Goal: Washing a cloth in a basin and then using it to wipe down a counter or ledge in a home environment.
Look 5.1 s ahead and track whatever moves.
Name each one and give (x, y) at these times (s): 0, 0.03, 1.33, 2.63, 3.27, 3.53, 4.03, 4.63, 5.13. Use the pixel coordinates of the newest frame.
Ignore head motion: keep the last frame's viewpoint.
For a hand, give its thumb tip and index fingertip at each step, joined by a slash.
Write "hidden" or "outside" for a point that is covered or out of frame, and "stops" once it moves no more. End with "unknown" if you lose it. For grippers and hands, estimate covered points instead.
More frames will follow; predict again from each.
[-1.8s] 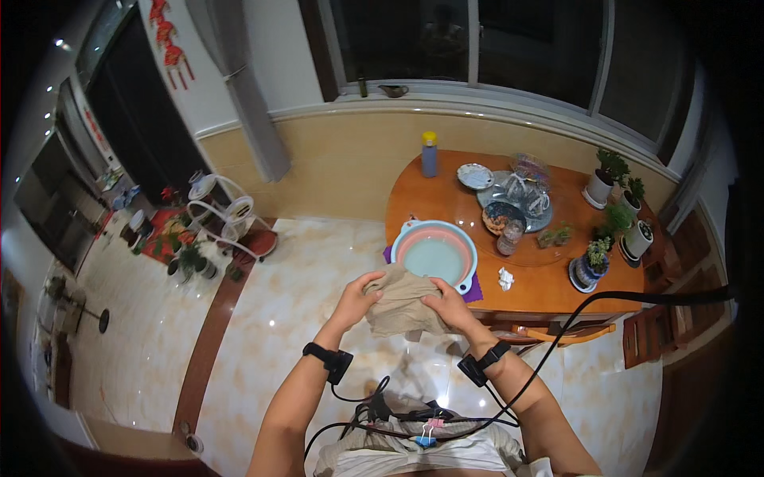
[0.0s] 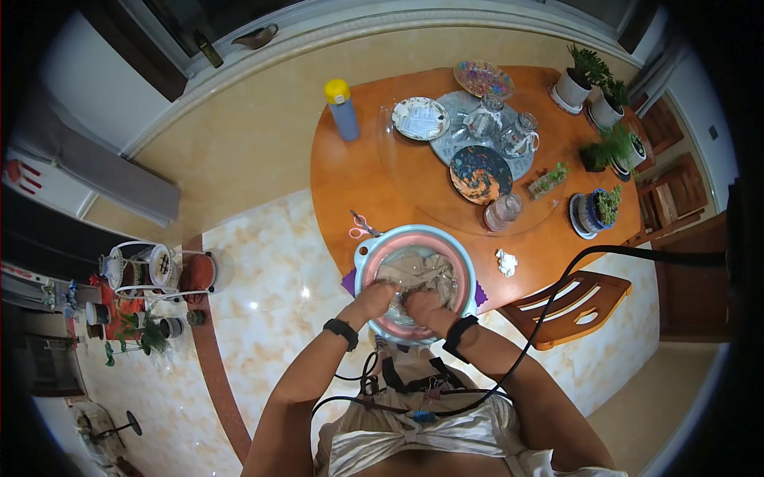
left hand: (387, 293)/(398, 288) (387, 295)/(398, 290) (405, 280)/(405, 262) (386, 255)/(385, 256) (404, 288)/(414, 269) (397, 302)/(406, 282) (398, 268)/(395, 266) (399, 252)/(414, 258) (404, 251)/(418, 259)
right hand: (407, 303)/(412, 299) (409, 302)/(414, 300) (435, 273)/(435, 259) (435, 266)/(440, 261) (428, 290)/(422, 266) (418, 295)/(417, 279) (432, 274)/(438, 266) (381, 288)/(387, 280) (387, 278)/(394, 273)

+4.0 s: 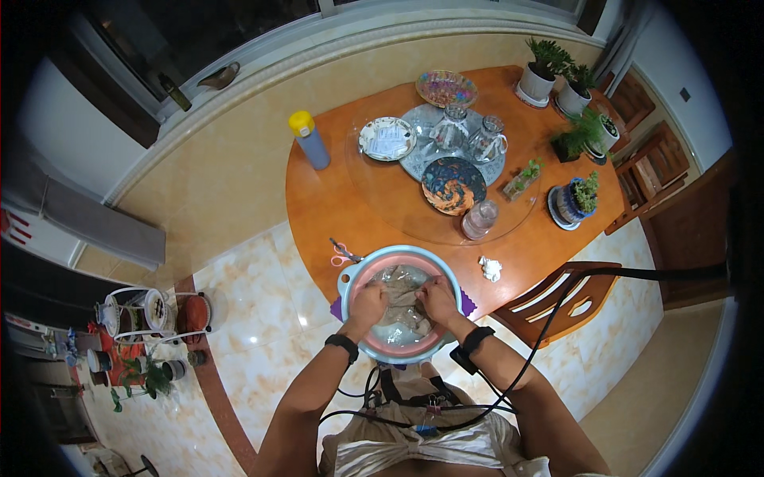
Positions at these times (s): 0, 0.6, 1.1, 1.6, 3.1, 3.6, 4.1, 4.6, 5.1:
beige cloth: (403, 301) (399, 308) (388, 295) (393, 295) (399, 306) (401, 300) (413, 281) (415, 284) (404, 295)
left hand: (382, 292)/(379, 291) (379, 277)/(396, 281) (386, 276)/(400, 281) (383, 282)/(377, 275) (387, 293)/(393, 276) (393, 300)/(401, 280) (395, 277)/(397, 261) (397, 263)/(390, 262) (395, 304)/(396, 290)
right hand: (417, 293)/(422, 284) (366, 316)/(371, 307) (371, 305)/(378, 299) (413, 284)/(423, 281) (409, 299)/(403, 281) (407, 286)/(403, 280) (417, 256)/(404, 254) (432, 258)/(423, 251) (413, 304)/(411, 277)

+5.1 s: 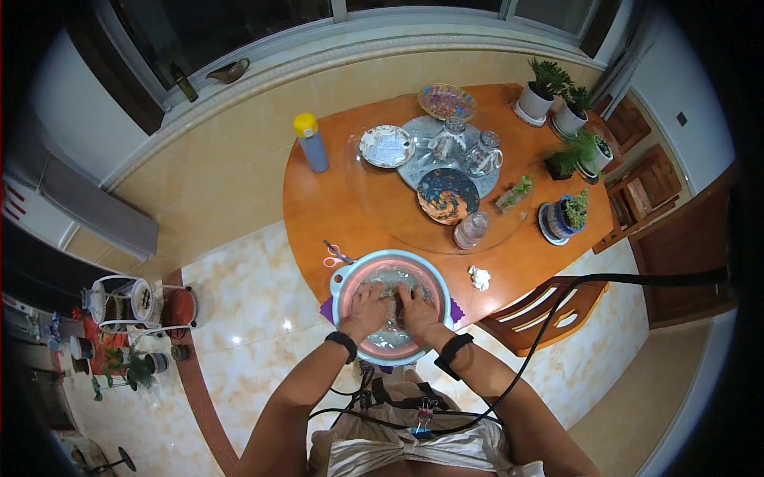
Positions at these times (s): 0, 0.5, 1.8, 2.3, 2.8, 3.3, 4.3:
beige cloth: (394, 303) (389, 304) (374, 307) (361, 304) (379, 307) (375, 298) (389, 306)
left hand: (384, 311)/(386, 298) (386, 304)/(382, 288) (376, 280)/(388, 286) (371, 291)/(379, 298) (366, 280)/(362, 281) (382, 328)/(380, 301) (387, 319)/(391, 284)
right hand: (402, 312)/(401, 285) (402, 297)/(399, 291) (357, 319)/(366, 305) (359, 302)/(365, 293) (404, 294)/(410, 296) (395, 307)/(390, 293) (378, 285)/(378, 287)

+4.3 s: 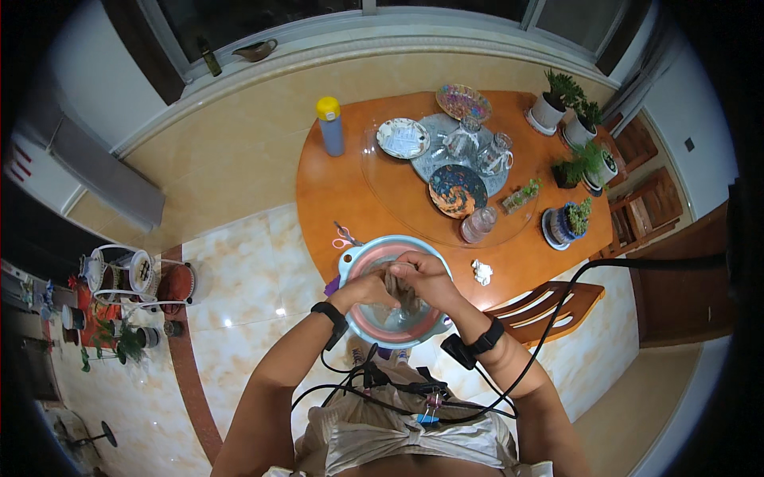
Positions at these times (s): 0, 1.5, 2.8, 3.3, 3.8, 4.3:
beige cloth: (401, 290) (407, 292) (394, 293) (409, 271) (440, 260) (328, 284)
left hand: (396, 304)/(403, 271) (413, 294)/(406, 268) (398, 265)/(408, 275) (404, 253)/(404, 260) (445, 280)/(436, 262) (310, 307)/(315, 289)
right hand: (396, 265)/(395, 268) (416, 265)/(397, 273) (397, 263)/(403, 270) (423, 242)/(409, 251) (437, 229)/(416, 231) (322, 247)/(314, 225)

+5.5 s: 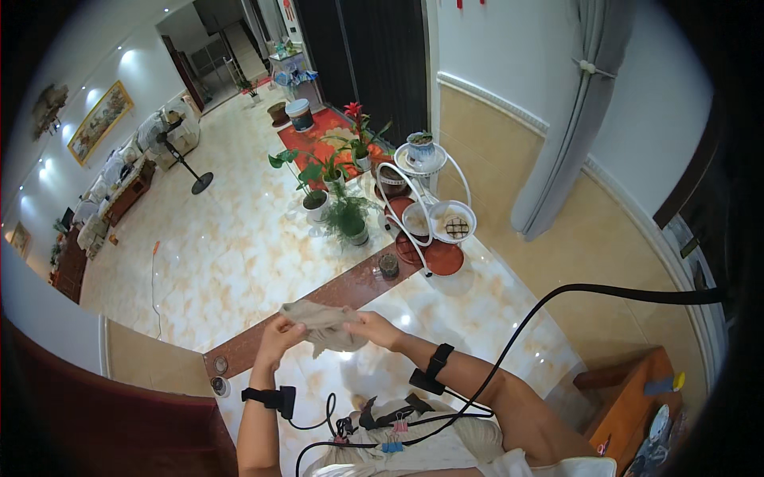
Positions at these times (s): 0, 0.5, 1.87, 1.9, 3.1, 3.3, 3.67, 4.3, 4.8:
beige cloth: (325, 324) (305, 267) (394, 227) (394, 225) (361, 198) (366, 206) (377, 208) (417, 215) (421, 249)
left hand: (300, 322)/(300, 315) (298, 290)/(302, 292) (355, 225)/(360, 229) (358, 220)/(363, 223) (358, 191)/(359, 198) (353, 191)/(367, 193) (372, 195)/(384, 196) (416, 195)/(417, 206) (427, 233)/(425, 241)
right hand: (341, 327)/(337, 321) (290, 276)/(293, 263) (421, 221)/(435, 212) (425, 222)/(440, 208) (367, 204)/(360, 194) (373, 204)/(370, 193) (428, 240)/(430, 232) (432, 294)/(436, 292) (423, 322)/(428, 321)

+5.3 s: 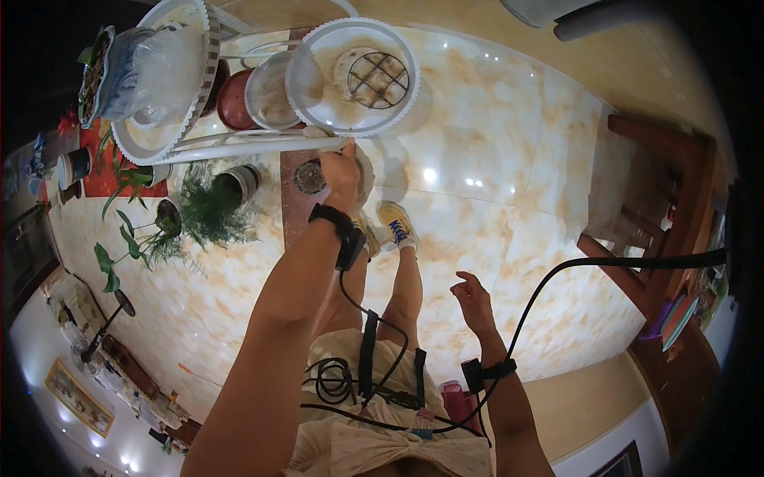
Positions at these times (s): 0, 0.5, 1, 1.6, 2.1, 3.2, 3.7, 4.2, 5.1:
beige cloth: (359, 174) (292, 216) (189, 196) (176, 158) (297, 201) outside (178, 8) (218, 18) (435, 44)
left hand: (356, 138)/(340, 136) (271, 198)/(287, 197) (171, 187)/(174, 185) (184, 162)/(179, 148) (279, 198)/(286, 170) (198, 174)/(217, 152) (221, 168)/(215, 163) (220, 170)/(215, 168) (215, 204)/(213, 196)
right hand: (460, 286)/(462, 272) (448, 265)/(449, 250) (448, 252)/(449, 238) (437, 253)/(437, 239) (434, 246)/(431, 228) outside (165, 4)/outside (197, 22)/(216, 25) (419, 40)/(420, 41)

